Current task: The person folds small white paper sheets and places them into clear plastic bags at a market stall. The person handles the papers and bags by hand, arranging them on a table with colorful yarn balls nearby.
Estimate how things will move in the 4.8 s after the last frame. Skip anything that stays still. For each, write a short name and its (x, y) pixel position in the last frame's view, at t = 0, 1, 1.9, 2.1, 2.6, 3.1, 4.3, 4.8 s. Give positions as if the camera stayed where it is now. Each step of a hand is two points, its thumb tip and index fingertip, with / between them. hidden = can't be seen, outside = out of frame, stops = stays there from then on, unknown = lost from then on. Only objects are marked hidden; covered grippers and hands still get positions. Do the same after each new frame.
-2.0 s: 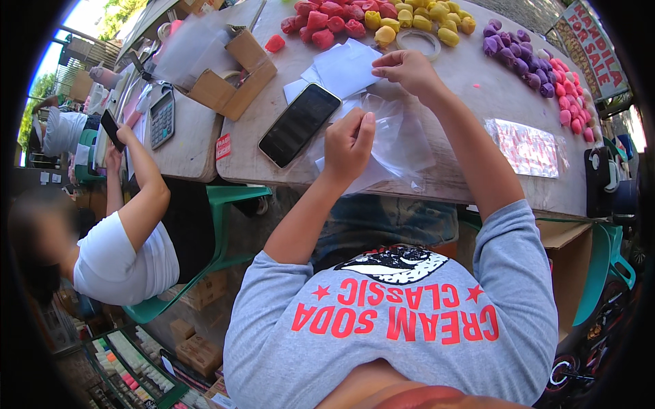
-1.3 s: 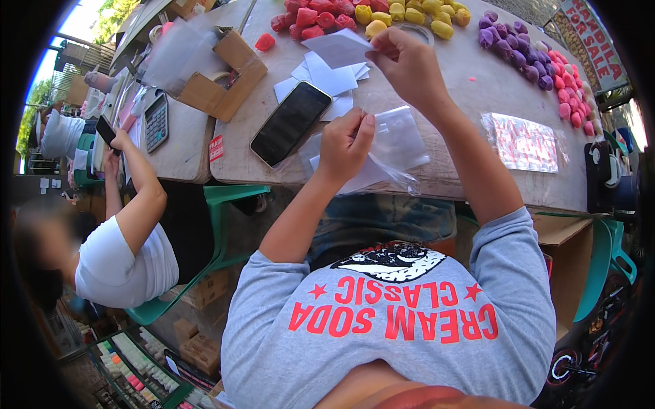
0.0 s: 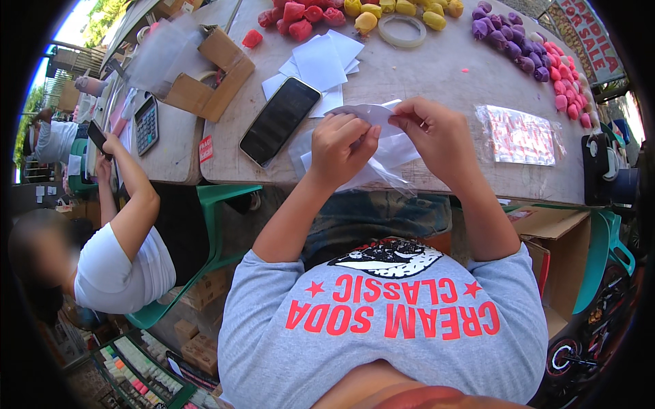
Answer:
bunch of clear plastic bags: (377, 167) (376, 180) (384, 172) (384, 173) (384, 178) stops
small white paper sheet: (370, 120) (372, 171) hidden hidden hidden hidden hidden hidden
small white paper sheet: (319, 63) (319, 63) (319, 64) (339, 39) (415, 139) (403, 138) (387, 141) (373, 159)
left hand: (378, 130)/(363, 140) (358, 122)/(363, 137) (374, 127)/(361, 141) (378, 125)/(363, 140) (381, 128)/(366, 139) (385, 136)/(369, 140) (377, 125)/(377, 116) (369, 133)/(375, 129)
right hand: (394, 120)/(392, 115) (394, 135)/(400, 94) (335, 77)/(352, 68) (360, 53)/(366, 44) (440, 129)/(432, 119) (411, 108)/(405, 101) (410, 136)/(411, 122) (371, 147)/(378, 134)

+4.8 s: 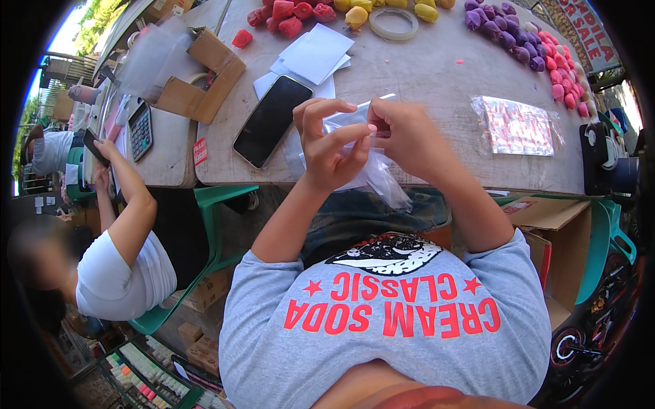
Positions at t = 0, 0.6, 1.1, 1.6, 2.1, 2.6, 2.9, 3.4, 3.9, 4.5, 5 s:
small white paper sheet: (366, 155) (371, 170) hidden hidden hidden hidden hidden hidden hidden hidden hidden
small white paper sheet: (318, 53) (318, 53) (318, 53) (318, 53) (318, 53) (316, 52) (318, 52) (418, 138) (390, 126) (363, 139) (366, 169)
left hand: (362, 129)/(368, 124) (348, 119)/(358, 127) (381, 127)/(370, 138) (374, 123)/(365, 135) (375, 124)/(367, 132) (368, 120)/(358, 126) (370, 119)/(359, 122) (376, 121)/(365, 119) (381, 128)/(375, 126) (366, 138)/(357, 122) (351, 115)/(360, 125)
right hand: (365, 143)/(372, 130) (395, 132)/(392, 98) (379, 136)/(381, 100) (383, 128)/(383, 130) (373, 140)/(392, 140) (329, 44)/(345, 20) (342, 48)/(345, 33) (447, 147)/(441, 133) (411, 134)/(412, 125) (370, 144)/(375, 123) (396, 120)/(392, 103)

